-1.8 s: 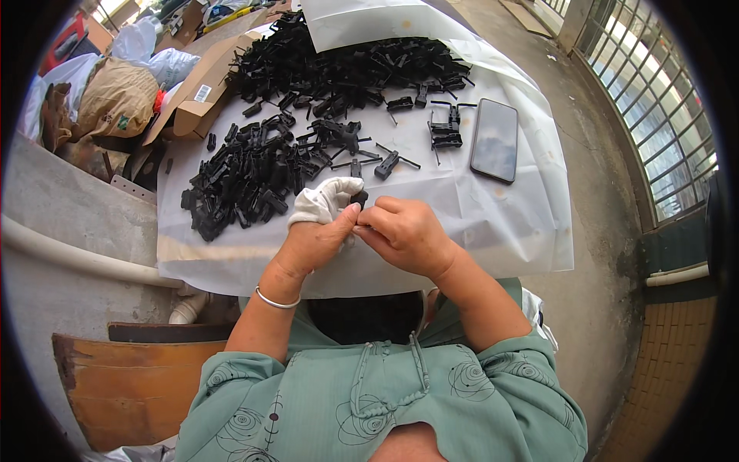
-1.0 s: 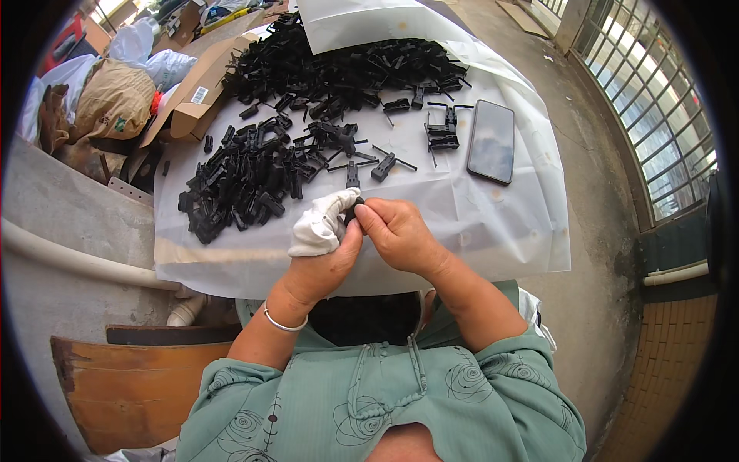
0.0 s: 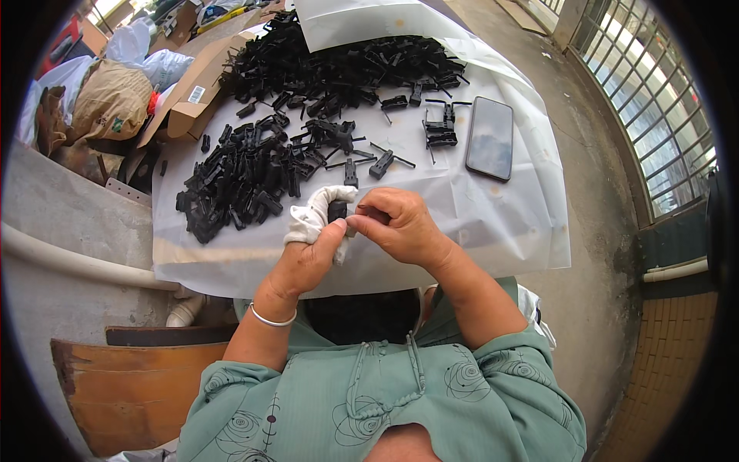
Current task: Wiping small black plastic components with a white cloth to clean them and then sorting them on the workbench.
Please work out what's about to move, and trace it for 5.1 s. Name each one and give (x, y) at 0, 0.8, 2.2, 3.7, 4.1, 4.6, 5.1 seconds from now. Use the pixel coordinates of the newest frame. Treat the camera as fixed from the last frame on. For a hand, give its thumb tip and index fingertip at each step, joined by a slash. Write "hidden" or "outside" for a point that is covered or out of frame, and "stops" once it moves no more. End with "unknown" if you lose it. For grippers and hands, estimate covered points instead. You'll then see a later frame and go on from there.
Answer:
small black plastic part: (337, 211) (308, 204) hidden hidden hidden hidden hidden
small black plastic part: (350, 173) (350, 173) (352, 198) (347, 208) (326, 198) (343, 215) (342, 213)
left hand: (342, 219)/(352, 197) (309, 208)/(306, 179) (345, 205)/(348, 188) (352, 217)/(348, 191) (331, 203)/(327, 178) (347, 224)/(357, 199) (345, 224)/(353, 202)
right hand: (355, 219)/(360, 213) (336, 206)/(351, 212) (348, 229)/(343, 212) (353, 208)/(364, 221) (364, 217)/(360, 204) (354, 219)/(362, 211) (351, 213)/(364, 225)

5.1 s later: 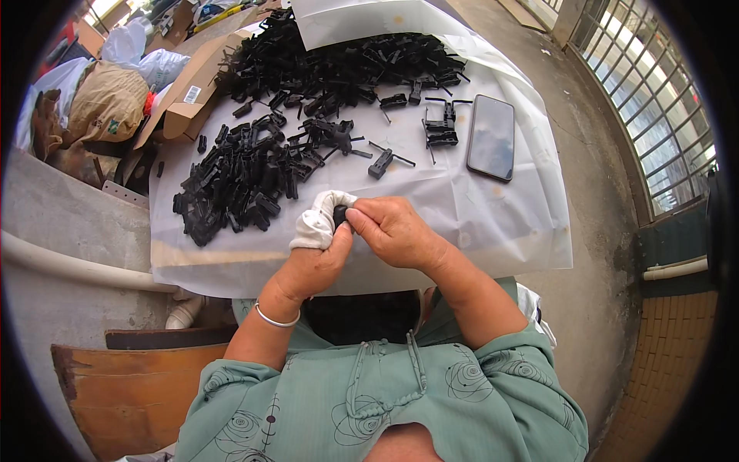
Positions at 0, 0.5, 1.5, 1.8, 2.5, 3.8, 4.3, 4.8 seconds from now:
small black plastic part: (341, 215) (324, 218) hidden hidden hidden hidden hidden hidden
small black plastic part: (381, 164) (381, 164) (345, 197) (347, 202) (360, 209) (350, 210) (347, 208) (342, 210)
thin metal trimming tool: hidden hidden hidden hidden (373, 204) (369, 218) (367, 222) hidden
left hand: (344, 226)/(352, 204) (330, 226)/(336, 206) (343, 207)/(329, 178) (340, 210)/(340, 185) (359, 226)/(357, 203) (347, 225)/(348, 199) (346, 222)/(345, 197) (342, 220)/(341, 194)
right hand: (350, 215)/(363, 226) (336, 214)/(350, 222) (351, 220)/(359, 227) (338, 241)/(349, 234) (356, 207)/(372, 208) (354, 215)/(361, 216) stops

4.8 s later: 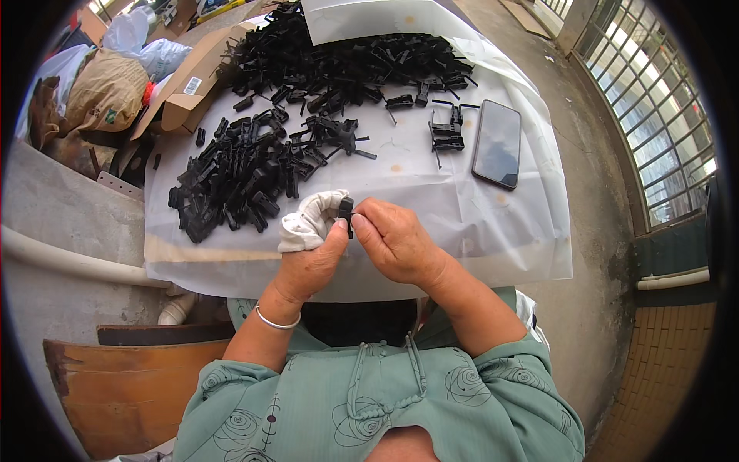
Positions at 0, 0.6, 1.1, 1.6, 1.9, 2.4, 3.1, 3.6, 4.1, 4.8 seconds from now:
small black plastic part: (345, 213) (346, 211) (344, 219) (346, 221) (347, 217) (340, 222) (329, 213) (338, 222) (335, 220) (329, 223)
left hand: (344, 222)/(343, 195) (349, 226)/(348, 200) (347, 229)/(348, 204) (348, 227)/(349, 205) (349, 227)/(348, 206) (344, 230)/(343, 206) (337, 220)/(328, 197) (341, 229)/(352, 199) (337, 227)/(349, 207) (324, 227)/(332, 205)
right hand: (355, 221)/(360, 222) (357, 217)/(366, 227) (353, 215)/(365, 227) (354, 216)/(363, 225) (356, 218)/(360, 238) (350, 220)/(353, 239) (356, 224)/(360, 229) (356, 235)/(366, 232) (354, 224)/(364, 232) (340, 231)/(348, 241)

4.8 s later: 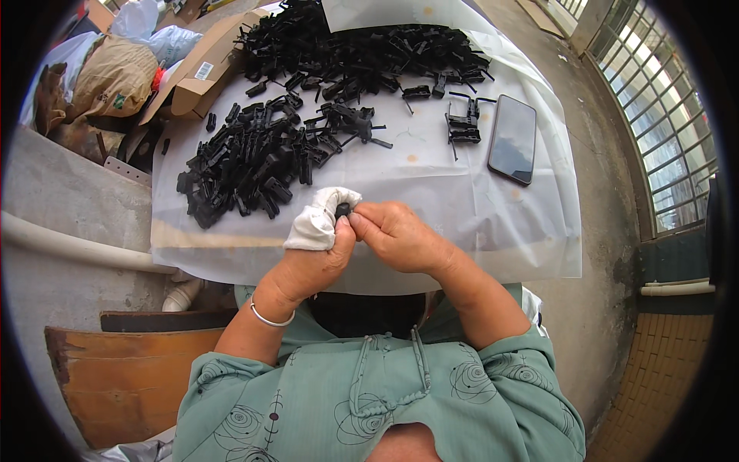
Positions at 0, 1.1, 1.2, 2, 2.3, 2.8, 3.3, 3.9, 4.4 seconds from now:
small black plastic part: hidden (400, 174) (402, 172) (411, 184) (363, 183) (353, 215) (351, 228) (322, 206) (337, 225)
small black plastic part: hidden (399, 160) (400, 159) (405, 168) (378, 145) stops
thin metal trimming tool: hidden hidden hidden hidden hidden (375, 198) (373, 212) (370, 227) (352, 226)
left hand: (338, 215)/(346, 193) (335, 202)/(341, 176) (338, 191)/(344, 169) (233, 111)/(234, 98) (366, 191)/(361, 167) (354, 228)/(364, 209) (350, 237)/(356, 211) (328, 214)/(330, 184) (344, 238)/(354, 217)
right hand: (354, 220)/(362, 230) (408, 188)/(415, 182) (409, 188)/(416, 181) (430, 204)/(434, 198) (389, 215)/(387, 213) (369, 203)/(377, 204) (357, 225)/(362, 243) (365, 236)/(365, 227) (355, 230)/(365, 238)

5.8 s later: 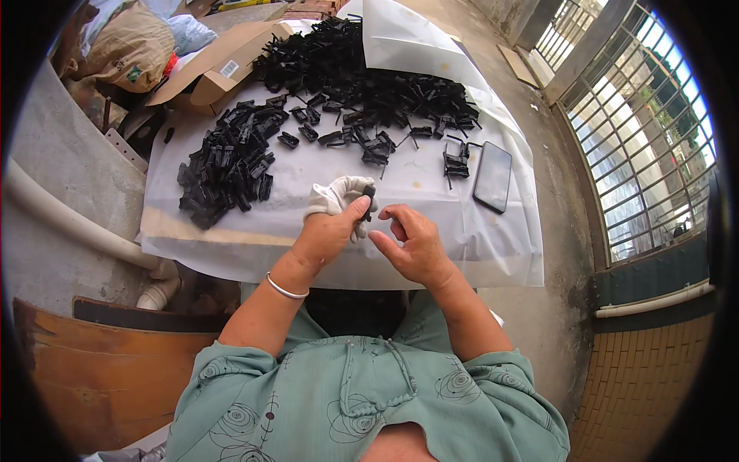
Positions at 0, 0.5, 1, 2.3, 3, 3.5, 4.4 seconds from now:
small black plastic part: (367, 201) (369, 212) (366, 212) (356, 223) (361, 223) hidden hidden
thin metal trimming tool: hidden hidden hidden (370, 225) hidden hidden (411, 218)
left hand: (365, 198)/(370, 187) (367, 226)/(371, 210) (369, 222)/(366, 201) (359, 228)/(365, 207) (363, 233)/(368, 217) (288, 180)/(286, 144) (371, 234)/(363, 229)
right hand: (377, 230)/(386, 221) (379, 219)/(381, 229) (371, 216)/(369, 229) (370, 230)/(370, 236) (365, 227)/(367, 240) (388, 174)/(400, 179) (393, 221)/(394, 217)

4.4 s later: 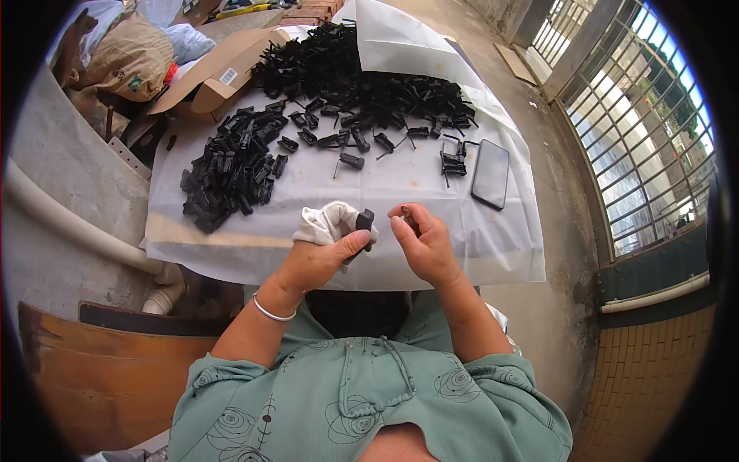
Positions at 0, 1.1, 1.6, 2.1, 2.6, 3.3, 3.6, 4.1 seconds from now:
small black plastic part: (364, 224) (374, 231) (364, 227) (364, 227) (345, 222) (350, 230) (350, 233) (357, 239)
thin metal trimming tool: (408, 217) (393, 220) (388, 229) (383, 237) (378, 244) (377, 233) (367, 233) (382, 244)
left hand: (368, 234)/(361, 230) (374, 248)/(378, 224) (366, 240)/(366, 222) (359, 242)/(365, 220) (352, 230)/(352, 212) (356, 240)/(367, 223) (354, 243)/(365, 227) (358, 250)/(372, 230)
right hand: (390, 221)/(391, 217) (375, 232)/(382, 223) (372, 233)/(381, 243) (366, 229)/(369, 244) (371, 249)/(370, 244) (354, 244)/(369, 251) (365, 240)/(372, 249) (364, 246)/(374, 252)

